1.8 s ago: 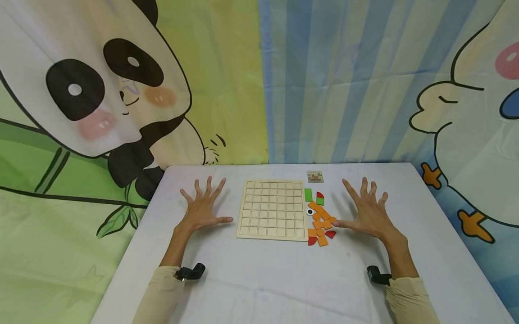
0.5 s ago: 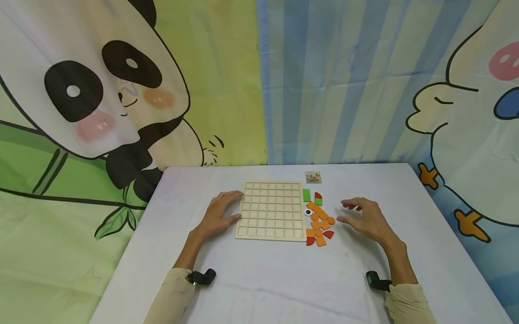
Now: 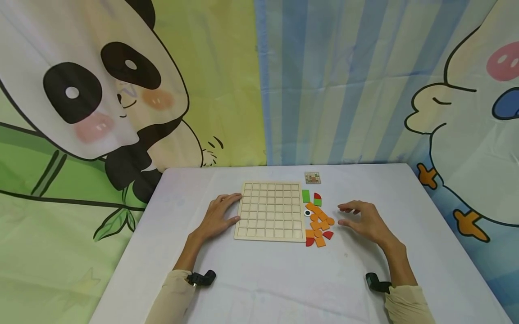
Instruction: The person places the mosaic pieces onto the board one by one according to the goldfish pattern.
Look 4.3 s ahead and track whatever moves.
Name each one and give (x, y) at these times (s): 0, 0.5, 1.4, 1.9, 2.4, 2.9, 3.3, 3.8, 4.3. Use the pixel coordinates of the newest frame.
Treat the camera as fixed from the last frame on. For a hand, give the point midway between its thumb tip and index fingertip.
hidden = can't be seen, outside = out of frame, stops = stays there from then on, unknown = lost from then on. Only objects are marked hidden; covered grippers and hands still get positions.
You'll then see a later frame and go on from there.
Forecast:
right hand: (337, 217) (334, 220) (329, 223) (329, 224) (330, 224) (331, 224) (330, 223) (327, 222) (323, 220)

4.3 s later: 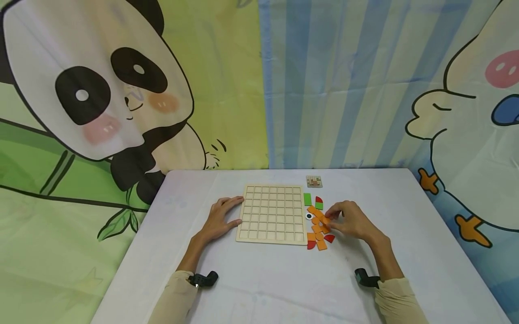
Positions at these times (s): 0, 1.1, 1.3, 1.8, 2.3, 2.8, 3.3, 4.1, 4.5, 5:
small orange mosaic piece: (326, 221) (315, 218) (313, 217) (310, 217) (304, 216) (300, 214) (296, 216) (287, 216) (283, 215) (280, 214)
right hand: (324, 223) (314, 221) (312, 221) (308, 220) (302, 218) (297, 217) (293, 218) (283, 219) (280, 218) (277, 217)

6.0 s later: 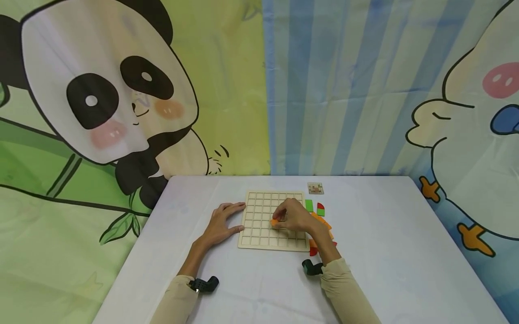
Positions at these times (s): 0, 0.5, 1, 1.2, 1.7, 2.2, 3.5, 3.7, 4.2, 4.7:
small orange mosaic piece: (274, 222) (270, 223) (264, 223) (262, 223) (256, 223) (250, 224) stops
right hand: (271, 225) (267, 225) (261, 224) (258, 225) (253, 226) (247, 225) (245, 224) (245, 224) (252, 222) (271, 217)

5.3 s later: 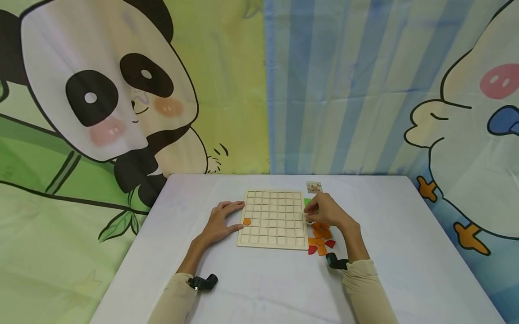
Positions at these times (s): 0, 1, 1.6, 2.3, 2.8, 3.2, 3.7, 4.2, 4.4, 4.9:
small orange mosaic piece: (316, 227) (316, 227) (317, 226) (318, 222) (315, 220) (312, 219) (305, 219) (298, 218) (296, 218) (292, 217)
right hand: (303, 217) (315, 227) (315, 228) (315, 226) (313, 224) (309, 222) (303, 222) (296, 222) (294, 221) (290, 221)

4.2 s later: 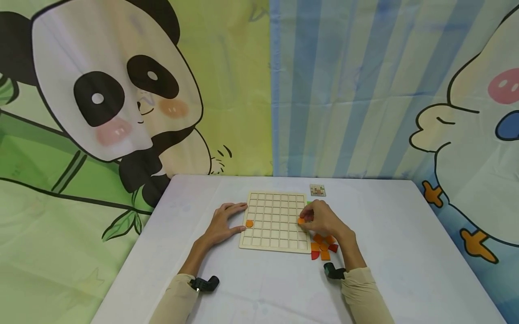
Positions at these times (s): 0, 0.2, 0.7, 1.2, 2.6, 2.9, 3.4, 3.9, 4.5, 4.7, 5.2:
small orange mosaic piece: (301, 221) (299, 221) (295, 220) (290, 219) (279, 217) (275, 217) (270, 216) (262, 212) (256, 209) stops
right hand: (299, 224) (297, 224) (292, 223) (288, 221) (276, 219) (272, 219) (267, 217) (260, 214) (253, 210) stops

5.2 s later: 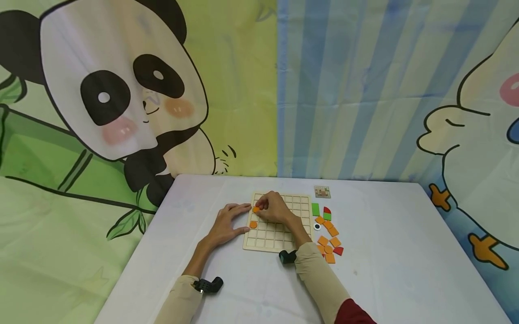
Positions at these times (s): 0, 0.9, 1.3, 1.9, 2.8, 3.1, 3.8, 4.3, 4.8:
right hand: (254, 211) (258, 209) (264, 211) (275, 215) (308, 228) (317, 232) (329, 245) (329, 252) (326, 253)

